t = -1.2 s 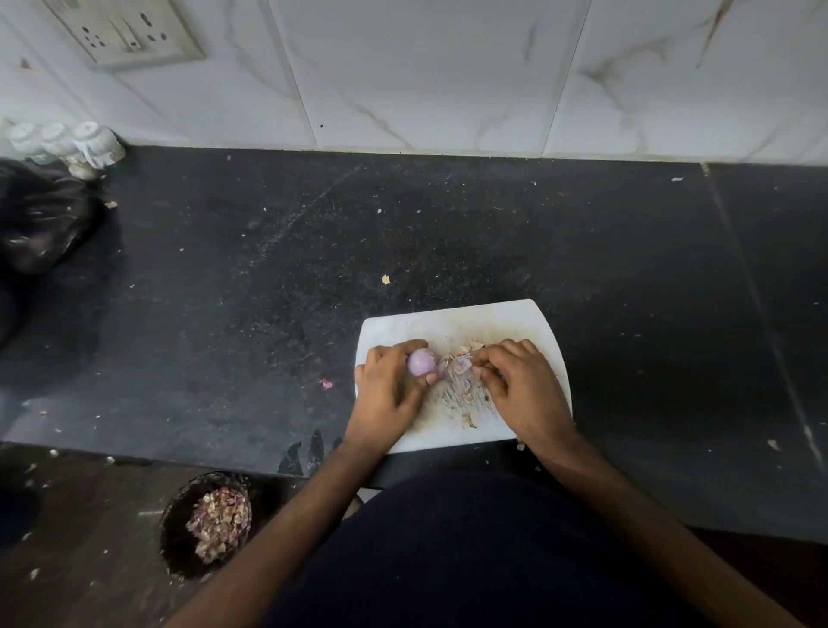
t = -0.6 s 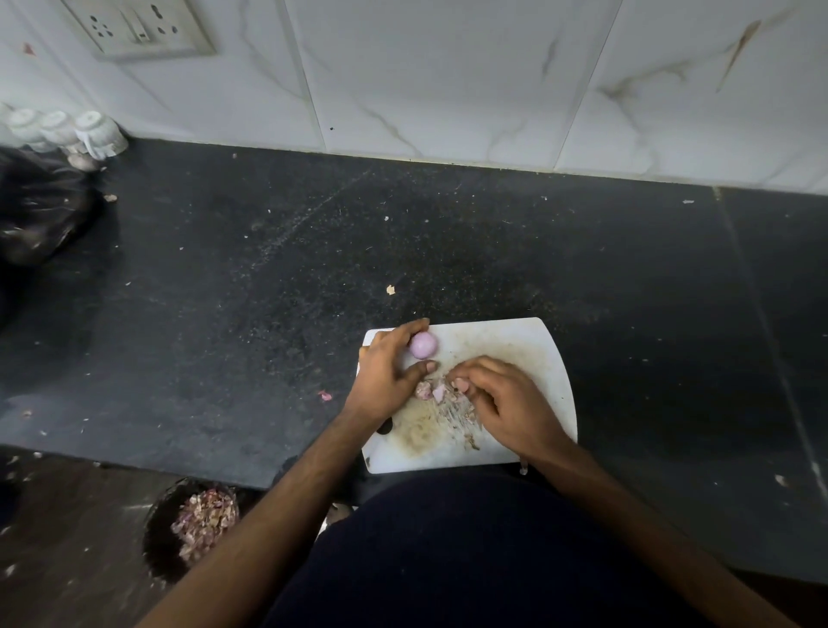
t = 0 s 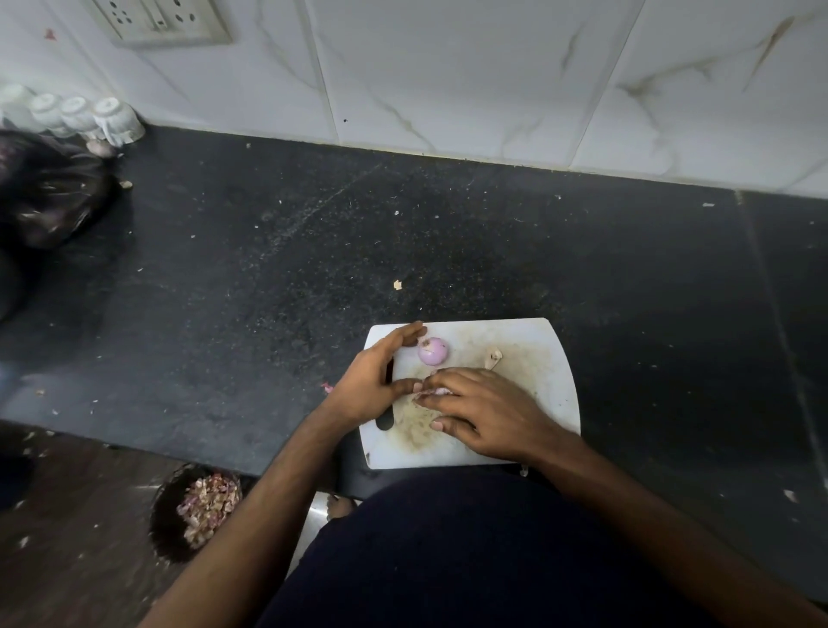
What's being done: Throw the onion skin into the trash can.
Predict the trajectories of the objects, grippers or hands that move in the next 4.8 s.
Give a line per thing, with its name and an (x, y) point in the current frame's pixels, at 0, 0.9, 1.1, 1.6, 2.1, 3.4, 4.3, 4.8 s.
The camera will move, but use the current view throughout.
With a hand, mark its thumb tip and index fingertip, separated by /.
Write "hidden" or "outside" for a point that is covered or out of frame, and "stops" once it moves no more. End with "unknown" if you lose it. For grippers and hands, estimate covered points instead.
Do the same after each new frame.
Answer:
onion skin pieces: (433, 391) (488, 402) (493, 401) (482, 416) (526, 400) (498, 470) (393, 436) (252, 449)
white plastic cutting board: (471, 392) (471, 392) (468, 391) (468, 393) (464, 393) (467, 368) stops
left hand: (421, 384)/(420, 324) (469, 431)/(464, 390) (492, 458)/(483, 403) (494, 457)/(481, 413) (497, 443)/(477, 441) (487, 497)/(502, 480) (334, 467)/(320, 458) (64, 504)/(59, 500)
right hand: (433, 420)/(417, 396) (496, 429)/(484, 409) (502, 420)/(493, 393) (526, 453)/(484, 431) (547, 406)/(534, 391) (537, 503)/(519, 473) (357, 454)/(346, 453) (67, 475)/(53, 507)

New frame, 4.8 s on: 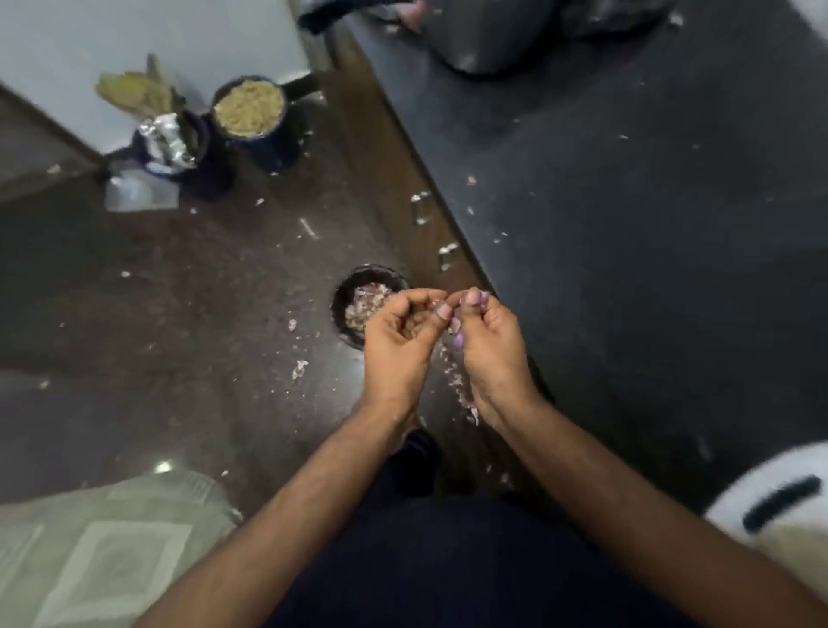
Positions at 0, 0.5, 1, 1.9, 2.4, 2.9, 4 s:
onion skin pieces: (454, 322) (384, 294) (377, 309) (377, 309) (377, 309) (377, 309) hidden
left hand: (448, 312)/(441, 302) (334, 284)/(330, 265) (324, 286)/(322, 274) (309, 312)/(291, 296) (344, 342)/(346, 331) (614, 519)/(620, 491) (811, 536)/outside
right hand: (467, 292)/(442, 308) (365, 221)/(351, 249) (362, 259)/(356, 250) (344, 277)/(334, 260) (399, 319)/(389, 306) (674, 555)/(663, 514) outside

